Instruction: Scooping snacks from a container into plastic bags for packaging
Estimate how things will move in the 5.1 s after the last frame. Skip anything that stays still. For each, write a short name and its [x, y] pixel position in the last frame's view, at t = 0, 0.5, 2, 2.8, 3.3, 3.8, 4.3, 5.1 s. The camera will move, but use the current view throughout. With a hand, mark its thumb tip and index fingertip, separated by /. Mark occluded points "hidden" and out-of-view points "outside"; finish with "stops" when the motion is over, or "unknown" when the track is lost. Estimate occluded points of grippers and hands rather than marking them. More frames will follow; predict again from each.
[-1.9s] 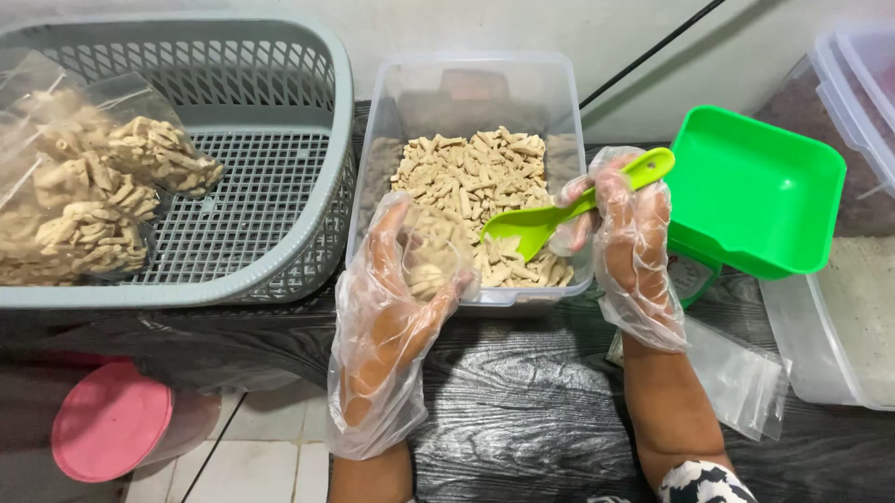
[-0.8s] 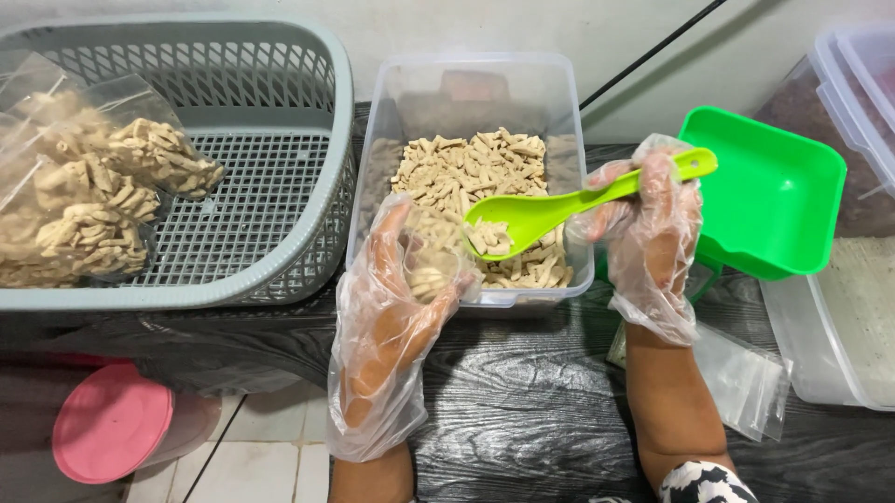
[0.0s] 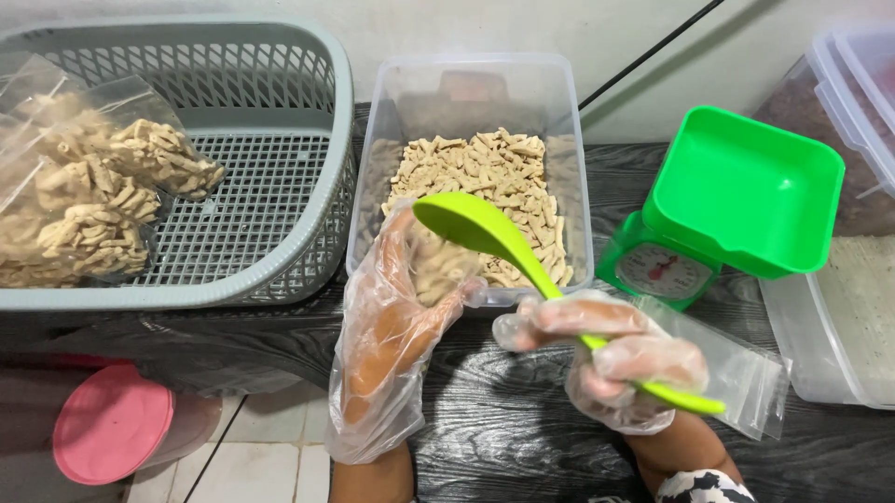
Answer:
lime green plastic ladle: [545, 286] [577, 211] [581, 200] [540, 284] [541, 209] [540, 219] [559, 223] [576, 206]
clear zip bag of snacks: [439, 261] [405, 281] [429, 256] [430, 259] [401, 287] [408, 268] [416, 265] [420, 261]
left hand: [481, 285]/[406, 206] [451, 286]/[368, 204] [459, 272]/[394, 200] [474, 274]/[401, 194] [436, 297]/[374, 210] [442, 269]/[371, 197] [456, 266]/[379, 194] [457, 273]/[393, 204]
right hand: [611, 377]/[544, 316] [591, 216]/[593, 205] [671, 162]/[661, 158] [608, 384]/[597, 374] [569, 216]/[563, 209] [573, 195]/[562, 200] [598, 178]/[594, 195] [655, 161]/[628, 175]

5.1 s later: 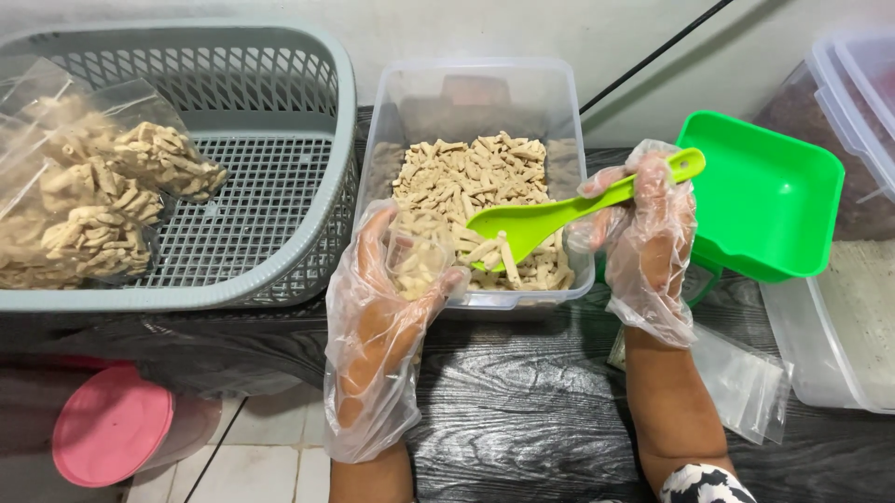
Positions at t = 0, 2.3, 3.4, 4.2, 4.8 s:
lime green plastic ladle: [576, 208] [606, 277] [559, 234] [556, 223] [600, 203]
clear zip bag of snacks: [421, 263] [408, 291] [414, 261] [420, 260] [426, 254]
left hand: [458, 275]/[394, 206] [449, 316]/[385, 221] [448, 265]/[374, 204] [460, 278]/[374, 200] [468, 282]/[384, 200]
right hand: [655, 163]/[628, 177] [663, 383]/[692, 386] [594, 203]/[590, 218] [611, 169]/[610, 178] [717, 177]/[693, 171]

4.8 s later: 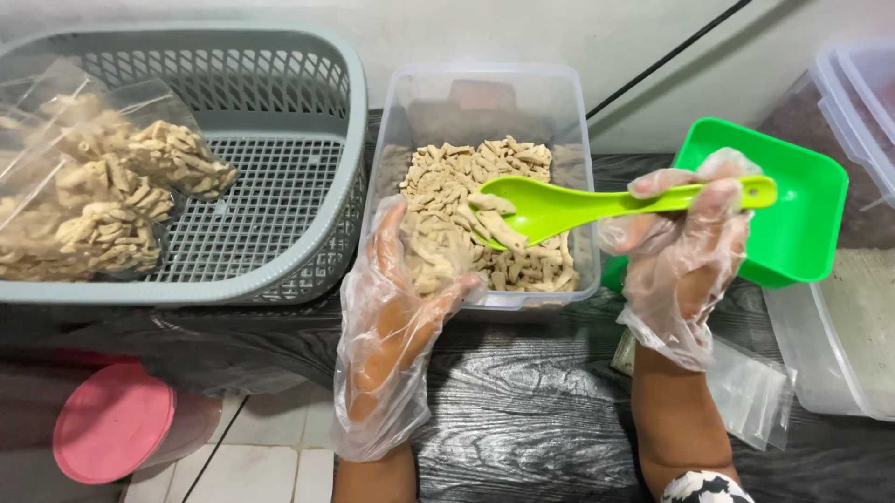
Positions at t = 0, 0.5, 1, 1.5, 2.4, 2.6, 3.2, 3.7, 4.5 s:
lime green plastic ladle: [608, 205] [568, 222] [553, 285] [587, 221] [531, 269] stops
clear zip bag of snacks: [435, 254] [443, 255] [428, 263] [414, 266] [468, 283] [483, 288] [533, 286] [524, 306] [570, 253]
left hand: [476, 282]/[394, 201] [487, 275]/[400, 195] [473, 288]/[391, 195] [463, 286]/[371, 197] [510, 283]/[447, 217] [535, 306]/[454, 216] [551, 364]/[501, 237] [545, 367]/[516, 256] [452, 271]/[439, 223]
right hand: [724, 180]/[700, 174] [605, 228]/[629, 193] [597, 335]/[518, 300] [620, 246]/[609, 237] [490, 315]/[483, 293] [523, 299]/[508, 285] [612, 271]/[611, 282] [586, 298]/[609, 300] [641, 281]/[662, 258]

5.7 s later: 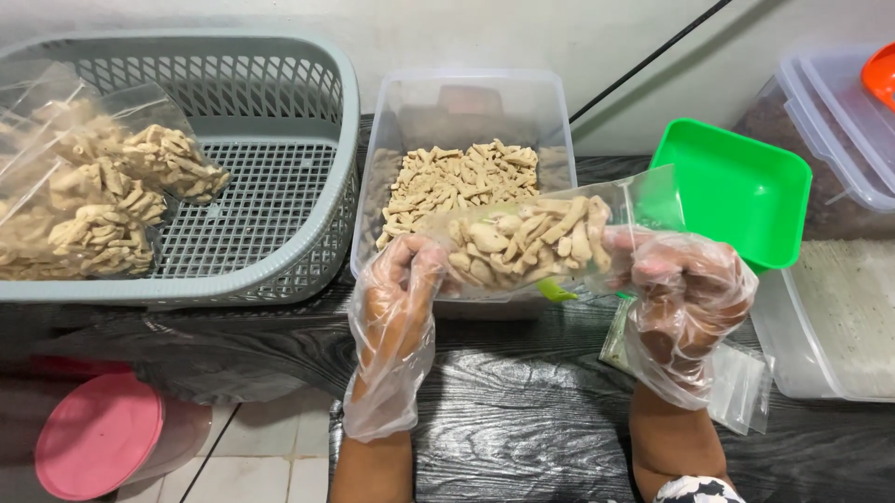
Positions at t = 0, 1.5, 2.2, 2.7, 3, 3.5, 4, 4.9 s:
clear zip bag of snacks: [543, 240] [540, 306] [525, 299] [518, 299] [514, 295] [523, 300] [533, 303] [798, 149]
left hand: [438, 246]/[444, 270] [555, 374]/[540, 273] [549, 363]/[517, 261] [523, 318]/[495, 244] [541, 328]/[506, 246] [537, 318]/[506, 247] [476, 267]/[499, 265] [745, 86]/[701, 142]
right hand: [656, 263]/[647, 274] [608, 315]/[644, 247] [593, 329]/[575, 241] [562, 285]/[571, 264] [562, 288]/[586, 276] [568, 273]/[576, 262] [568, 274]/[590, 259] outside

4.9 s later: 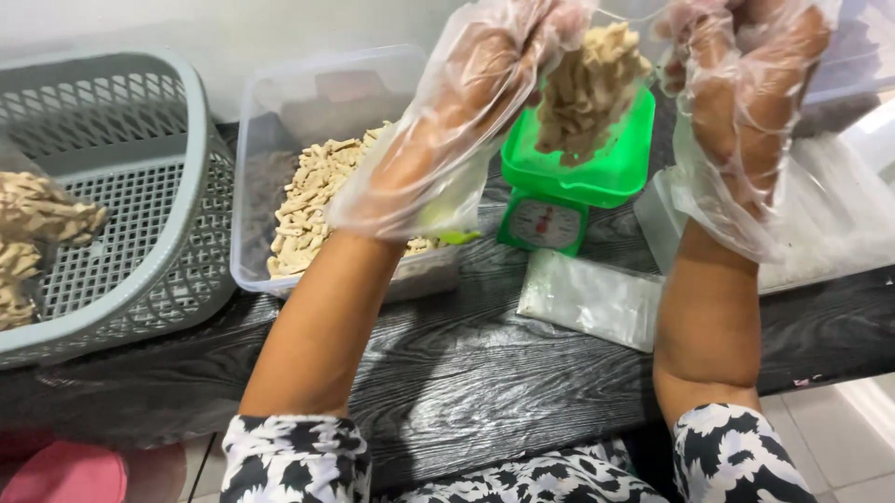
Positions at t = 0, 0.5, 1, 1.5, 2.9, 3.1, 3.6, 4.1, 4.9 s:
clear zip bag of snacks: [590, 84] [585, 101] [582, 108] [575, 104] [435, 332] [436, 334] [435, 335] [437, 334] [152, 211]
left hand: [549, 31]/[528, 92] [562, 55]/[574, 45] [477, 110]/[493, 66] [506, 97]/[504, 71] [410, 344]/[413, 326] [411, 343]/[414, 326] [414, 339]/[412, 331] [419, 338]/[419, 332] outside/[27, 218]
right hand: [690, 1]/[688, 24] [653, 54]/[651, 52] [683, 60]/[721, 64] [651, 39]/[649, 61] [460, 322]/[458, 318] [462, 320]/[457, 318] [453, 317]/[463, 319] [451, 322]/[456, 321] [245, 114]/[299, 94]

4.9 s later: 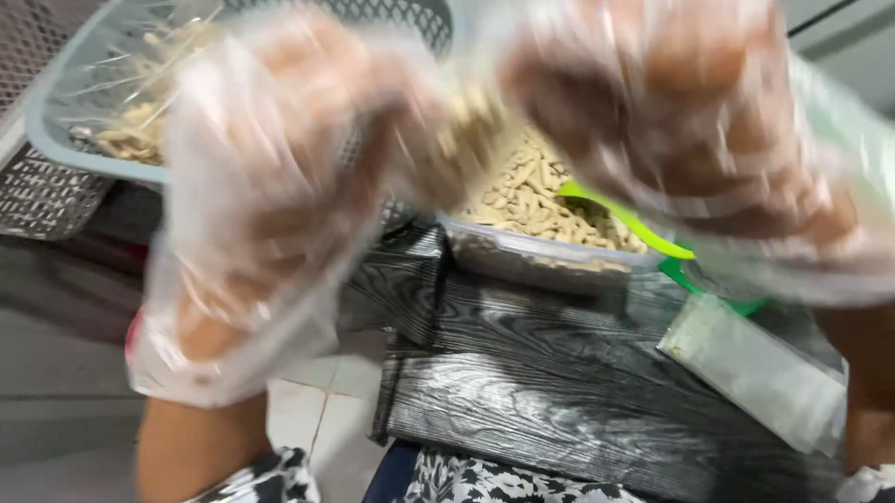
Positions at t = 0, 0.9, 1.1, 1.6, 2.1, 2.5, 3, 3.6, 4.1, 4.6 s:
clear zip bag of snacks: [459, 133] [242, 97] [263, 110] stops
empty clear zip bag: hidden hidden hidden hidden [760, 367] [736, 369] [732, 364] [695, 385] [637, 372] [645, 382]
left hand: [404, 95]/[424, 107] [149, 88]/[154, 65] [152, 73]/[154, 32] [504, 51]/[532, 64] [740, 396]/[764, 343] [718, 390]/[736, 335] [691, 407]/[730, 322] [656, 409]/[674, 334] [591, 437]/[596, 335] [657, 433]/[639, 321]
right hand: [570, 70]/[678, 67] [297, 8]/[297, 22] [294, 66]/[249, 20] [616, 143]/[604, 87] [714, 379]/[731, 322] [705, 398]/[740, 331] [717, 405]/[752, 323] [737, 366]/[720, 355] [661, 344]/[648, 329] [633, 328]/[618, 307]

